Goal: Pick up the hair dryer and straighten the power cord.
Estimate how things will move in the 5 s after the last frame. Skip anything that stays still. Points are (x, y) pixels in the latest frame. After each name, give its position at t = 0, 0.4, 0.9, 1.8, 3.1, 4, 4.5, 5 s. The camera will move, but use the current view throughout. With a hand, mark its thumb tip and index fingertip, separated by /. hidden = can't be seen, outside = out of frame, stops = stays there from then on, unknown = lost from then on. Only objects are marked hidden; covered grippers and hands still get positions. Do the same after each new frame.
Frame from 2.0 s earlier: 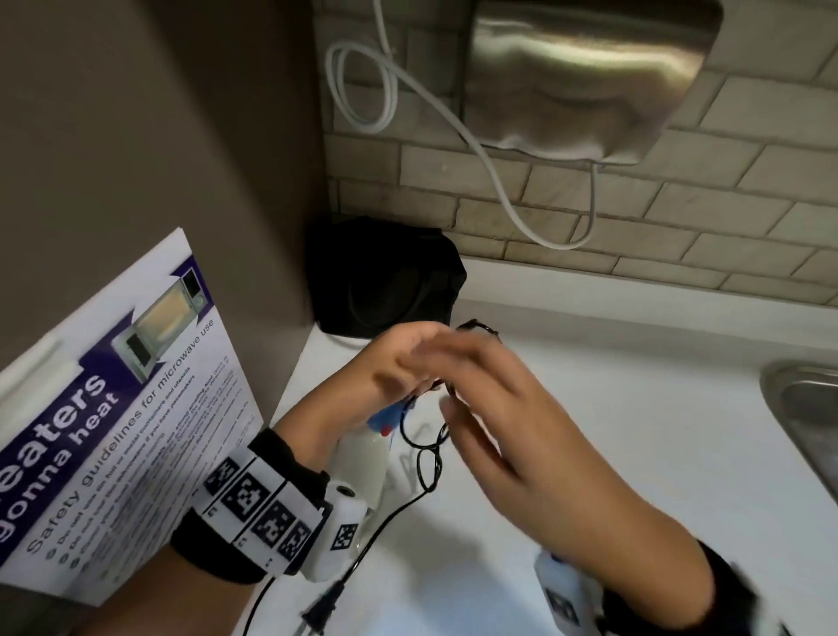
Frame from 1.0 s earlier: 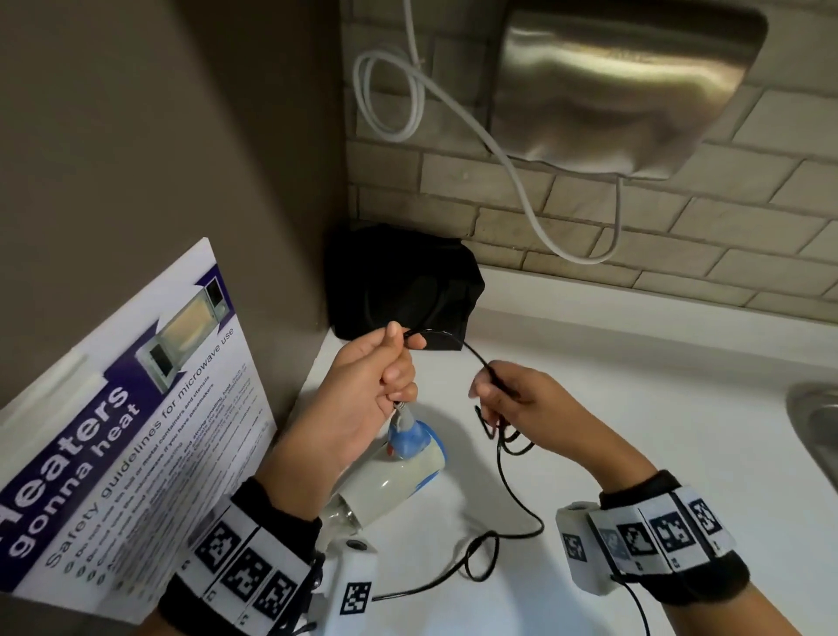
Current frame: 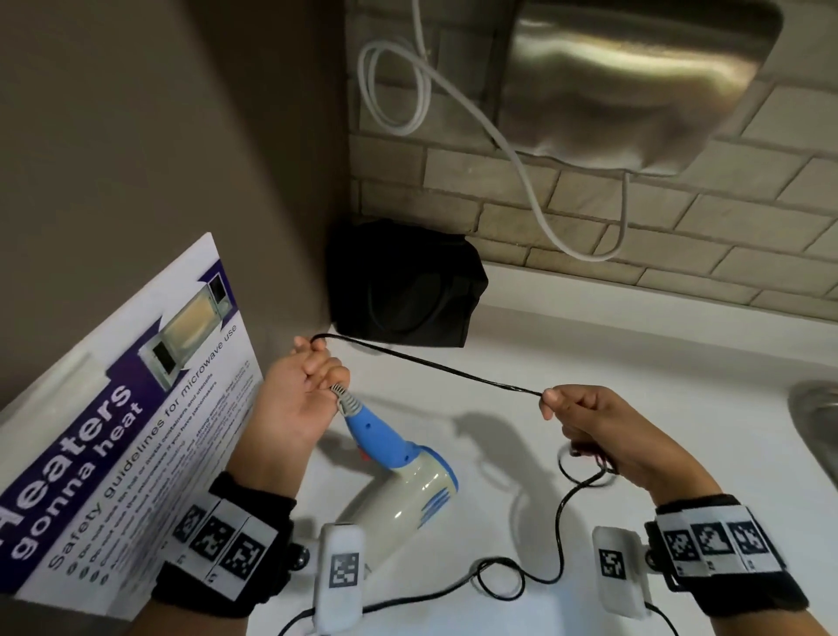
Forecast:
white and blue hair dryer: (406, 494) (433, 523) (440, 534) stops
black power cord: (563, 439) (551, 419) (511, 392) (478, 393) (444, 398) (464, 389) (436, 380) (441, 390)
left hand: (318, 349)/(310, 344) (316, 385)/(308, 386) (310, 421)/(334, 422) (379, 398)/(406, 395) (310, 416)/(309, 390) (443, 425)/(432, 389) (426, 434)/(457, 443) (371, 408)/(396, 418)
right hand: (545, 391)/(550, 421) (548, 403)/(545, 426) (527, 389)/(527, 411) (487, 403)/(501, 421) (517, 434)/(503, 437) (496, 424)/(493, 435) (493, 424)/(474, 432) (505, 418)/(490, 428)

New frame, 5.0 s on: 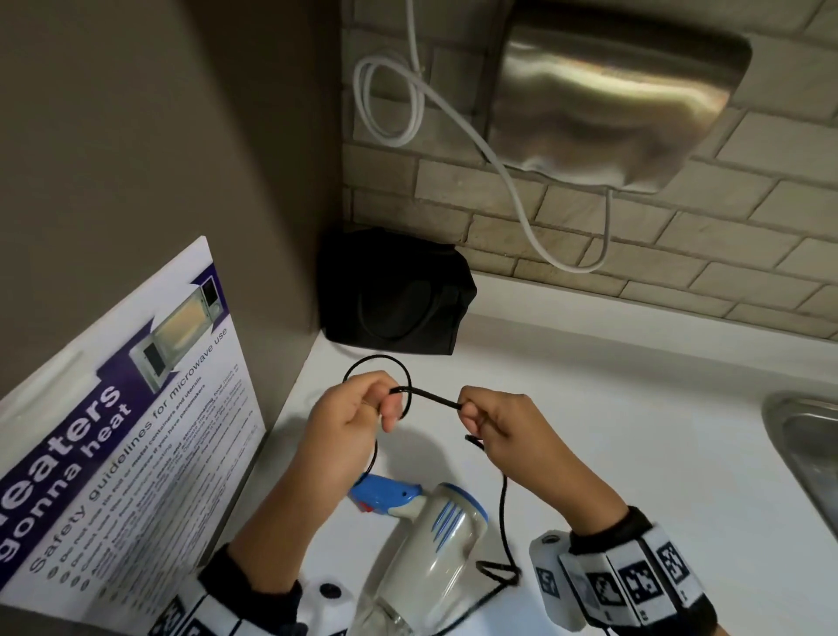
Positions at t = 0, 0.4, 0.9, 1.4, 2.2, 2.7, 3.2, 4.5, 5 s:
black power cord: (429, 396) (393, 388) (403, 365) (426, 393) (396, 412) (402, 411) (416, 405) (411, 423) (416, 416)
left hand: (360, 413)/(385, 422) (299, 402)/(318, 395) (291, 388)/(307, 402) (427, 401)/(440, 400) (322, 423)/(330, 429) (428, 437)/(448, 444) (400, 418)/(423, 418) (395, 408)/(410, 430) (407, 411)/(419, 418)
right hand: (492, 424)/(477, 434) (484, 415)/(484, 435) (513, 359)/(515, 384) (479, 399)/(469, 413) (479, 433)/(476, 448) (452, 416)/(447, 430) (482, 420)/(461, 441) (468, 428)/(460, 450) (465, 440)/(465, 468)

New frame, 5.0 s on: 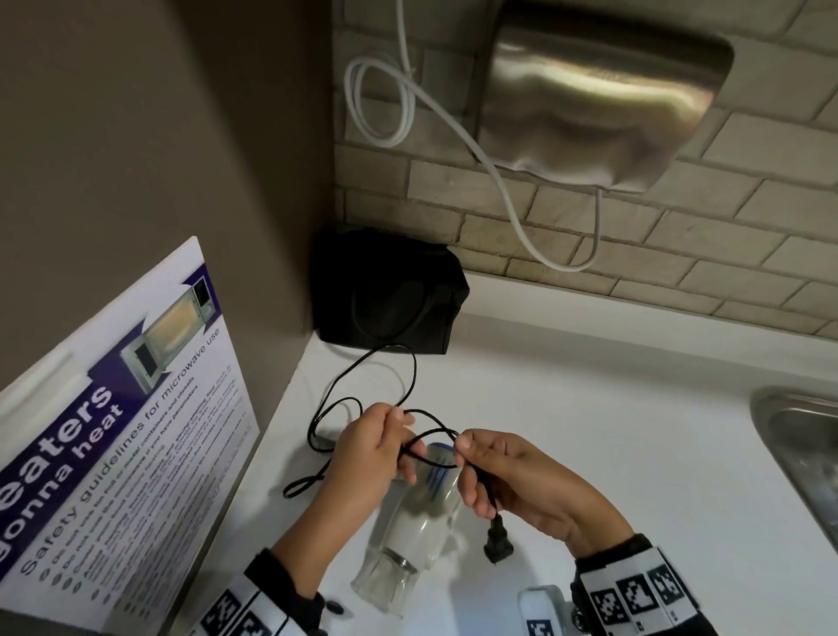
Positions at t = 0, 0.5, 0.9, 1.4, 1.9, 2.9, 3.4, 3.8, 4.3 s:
black power cord: (410, 414) (405, 406) (401, 414) (392, 443) (408, 441) (395, 399) (396, 382) (381, 391) (379, 367)
left hand: (400, 409)/(412, 417) (401, 411)/(411, 407) (392, 402)/(391, 435) (364, 391)/(372, 412) (398, 427)/(396, 447) (342, 418)/(352, 433) (357, 383)/(369, 397) (367, 371)/(382, 398) (304, 354)/(327, 377)
right hand: (458, 438)/(459, 465) (459, 431)/(466, 465) (458, 427)/(452, 454) (473, 436)/(458, 463) (511, 407)/(492, 415) (529, 373)/(501, 357) (511, 418)/(505, 382) (393, 385)/(368, 380) (465, 397)/(451, 396)

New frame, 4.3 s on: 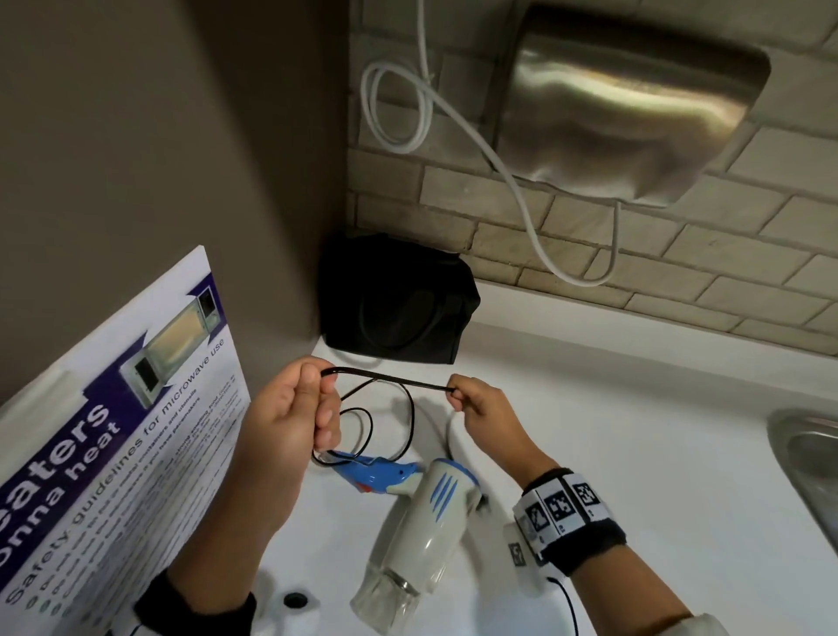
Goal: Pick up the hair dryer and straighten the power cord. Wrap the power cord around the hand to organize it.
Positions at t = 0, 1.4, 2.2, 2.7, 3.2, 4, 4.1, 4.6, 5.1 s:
white and blue hair dryer: (424, 515) (424, 515) (424, 515) (424, 515) (414, 526) (379, 515) (377, 520) (373, 539) (374, 543)
black power cord: (386, 380) (450, 359) (464, 388) (437, 395) (437, 395) (438, 378) (438, 379) (442, 395) (438, 402)
left hand: (310, 367)/(333, 393) (427, 360)/(425, 365) (417, 392)/(413, 399) (365, 468)/(373, 483) (361, 482)/(368, 478) (402, 416)/(403, 384) (398, 406)/(404, 406) (383, 381)/(415, 389) (428, 380)/(424, 419)
right hand: (473, 413)/(460, 412) (591, 466)/(579, 469) (544, 477)/(569, 468) (504, 461)/(524, 427) (374, 493)/(384, 468) (405, 405)/(404, 365) (419, 385)/(414, 353) (464, 361)/(452, 405) (422, 345)/(397, 373)

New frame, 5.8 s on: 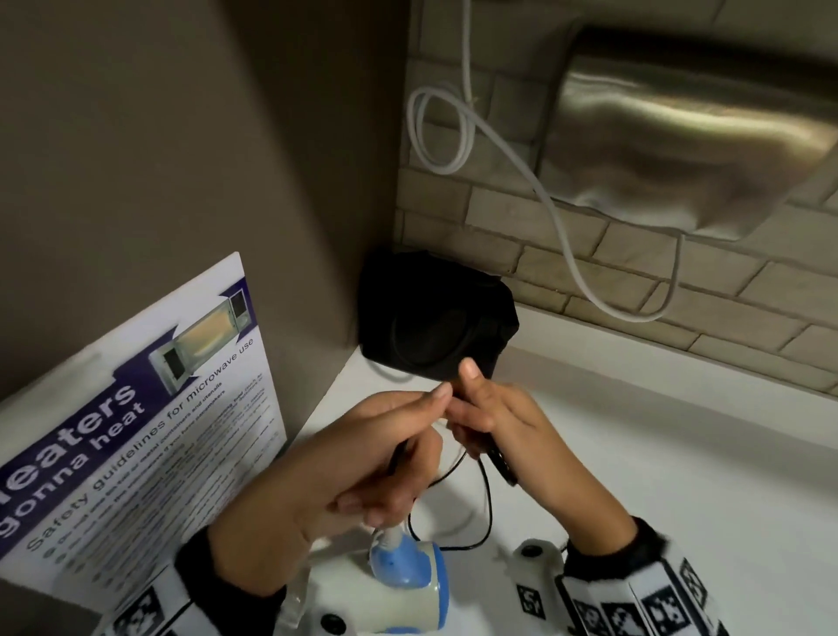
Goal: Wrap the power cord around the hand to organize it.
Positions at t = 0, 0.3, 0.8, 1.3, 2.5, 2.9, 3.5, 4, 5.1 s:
white and blue hair dryer: (386, 584) (394, 588) (377, 568) (363, 549) (382, 542) (392, 545) (388, 530) (381, 551) (375, 557)
black power cord: (471, 466) (460, 456) (472, 461) (437, 429) (409, 446) (394, 414) (374, 401) (411, 446) (405, 450)
left hand: (450, 385)/(489, 431) (443, 421)/(476, 378) (417, 362)/(436, 388) (383, 343)/(423, 310) (427, 367)/(482, 399) (419, 396)/(443, 321) (396, 373)/(356, 290) (423, 406)/(462, 407) (400, 376)/(400, 441)
right hand: (464, 362)/(464, 443) (481, 389)/(454, 442) (485, 415)/(464, 425) (406, 440)/(386, 467) (406, 348)/(412, 375) (401, 428)/(398, 444) (424, 456)/(437, 473) (425, 363)/(417, 374) (410, 377)/(414, 390)

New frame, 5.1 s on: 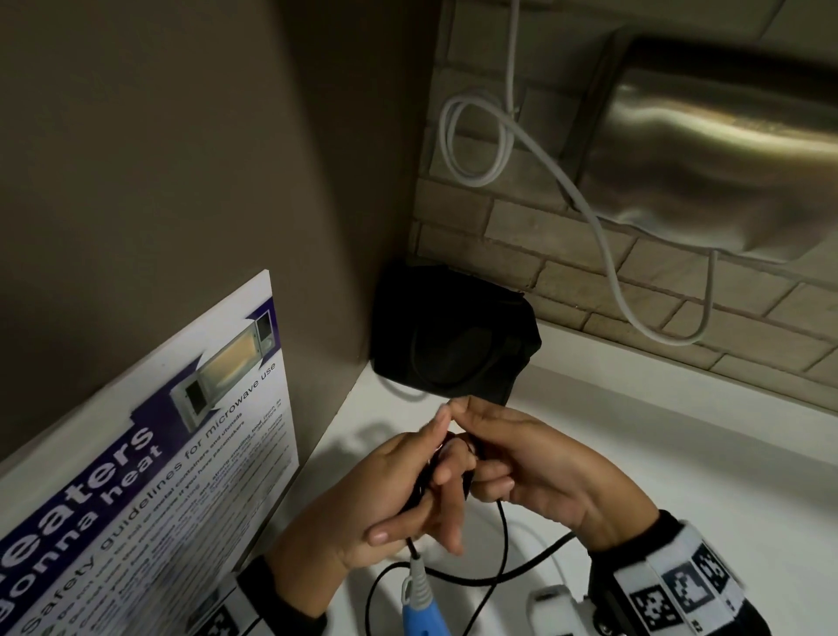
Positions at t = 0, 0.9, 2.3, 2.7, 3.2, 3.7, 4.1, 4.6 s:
white and blue hair dryer: (423, 620) (422, 607) (423, 622) (419, 617) (425, 616) (413, 598) (422, 603) (414, 605)
black power cord: (439, 485) (429, 462) (443, 487) (438, 494) (438, 478) (391, 446) (412, 452) (432, 482)
left hand: (443, 408)/(447, 484) (434, 423)/(471, 405) (470, 465)/(501, 455) (474, 494)/(501, 492) (475, 469)/(496, 398) (414, 429)/(409, 369) (436, 433)/(430, 375) (448, 439)/(490, 443)
right hand: (450, 408)/(452, 422) (453, 420)/(439, 448) (450, 398)/(450, 415) (445, 396)/(452, 411) (479, 402)/(472, 380) (465, 564)/(458, 550) (470, 508)/(475, 523) (437, 403)/(437, 411)

